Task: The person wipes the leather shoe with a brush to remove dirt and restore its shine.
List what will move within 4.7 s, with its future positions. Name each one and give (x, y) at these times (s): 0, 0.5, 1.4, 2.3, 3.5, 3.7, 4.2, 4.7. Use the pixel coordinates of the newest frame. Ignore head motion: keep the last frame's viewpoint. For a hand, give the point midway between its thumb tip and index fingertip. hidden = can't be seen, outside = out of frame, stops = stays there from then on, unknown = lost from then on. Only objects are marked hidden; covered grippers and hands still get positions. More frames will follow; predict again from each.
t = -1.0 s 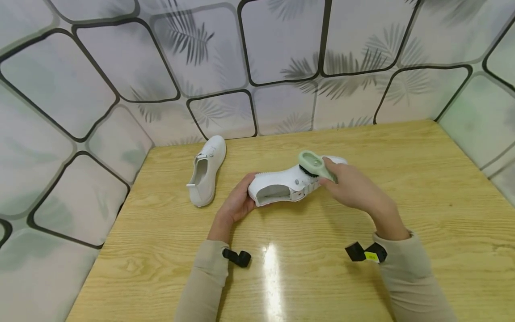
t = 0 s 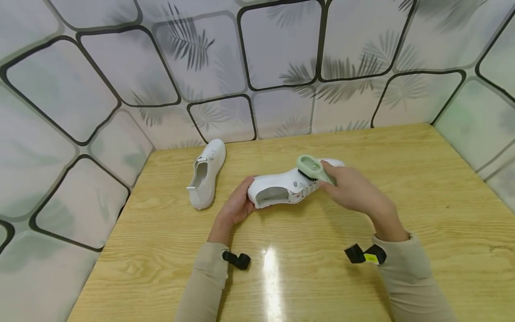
light green shoe brush: (319, 172) (321, 171) (307, 184) (293, 187) (303, 179) (294, 186) (297, 186) (300, 186)
right hand: (321, 170) (323, 169) (310, 180) (299, 185) stops

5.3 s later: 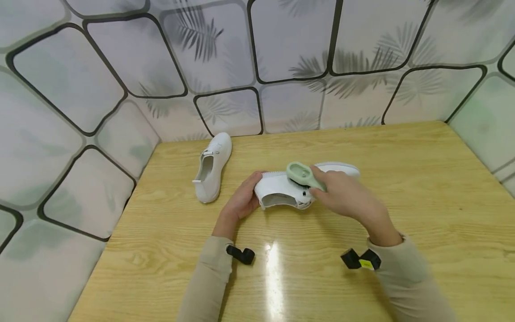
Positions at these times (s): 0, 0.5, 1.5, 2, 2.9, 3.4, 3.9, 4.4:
light green shoe brush: (309, 179) (305, 178) (294, 179) (288, 184) (293, 179) (290, 180) (287, 182) (286, 187)
right hand: (308, 180) (304, 180) (296, 181) (291, 183) (296, 179) (293, 179) (292, 180) (291, 184)

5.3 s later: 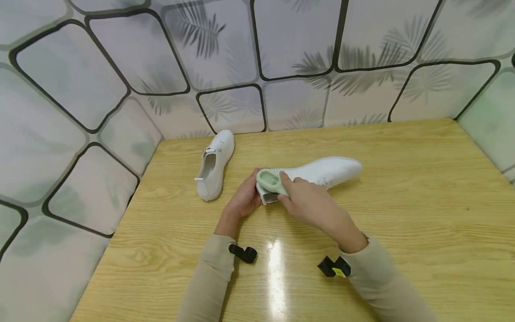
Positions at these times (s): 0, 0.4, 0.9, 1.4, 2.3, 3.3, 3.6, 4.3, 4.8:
white leather shoe: (309, 177) (308, 178) (310, 182) (309, 181) (305, 191) (311, 187) (307, 192) (307, 188) (305, 185)
light green shoe brush: (278, 186) (272, 188) (270, 192) (281, 189) (323, 178) (287, 189) (326, 184) (343, 185) (349, 178)
right hand: (284, 182) (278, 185) (275, 189) (284, 186) (320, 177) (291, 188) (325, 184) (345, 185) (349, 177)

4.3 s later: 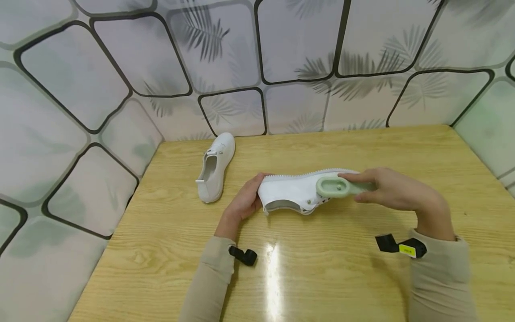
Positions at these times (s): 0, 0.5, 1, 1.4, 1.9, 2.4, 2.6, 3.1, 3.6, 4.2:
white leather shoe: (307, 191) (305, 188) (306, 182) (302, 183) (300, 183) stops
light green shoe brush: (344, 187) (351, 180) (368, 151) (370, 155) (370, 170) (369, 172) (367, 172) (365, 177) stops
left hand: (270, 175) (269, 174) (264, 175) (260, 177) (259, 178) (257, 180) stops
right hand: (345, 188) (350, 180) (366, 153) (365, 162) (365, 166) (365, 175) (364, 177) (361, 181) (361, 181) (345, 179)

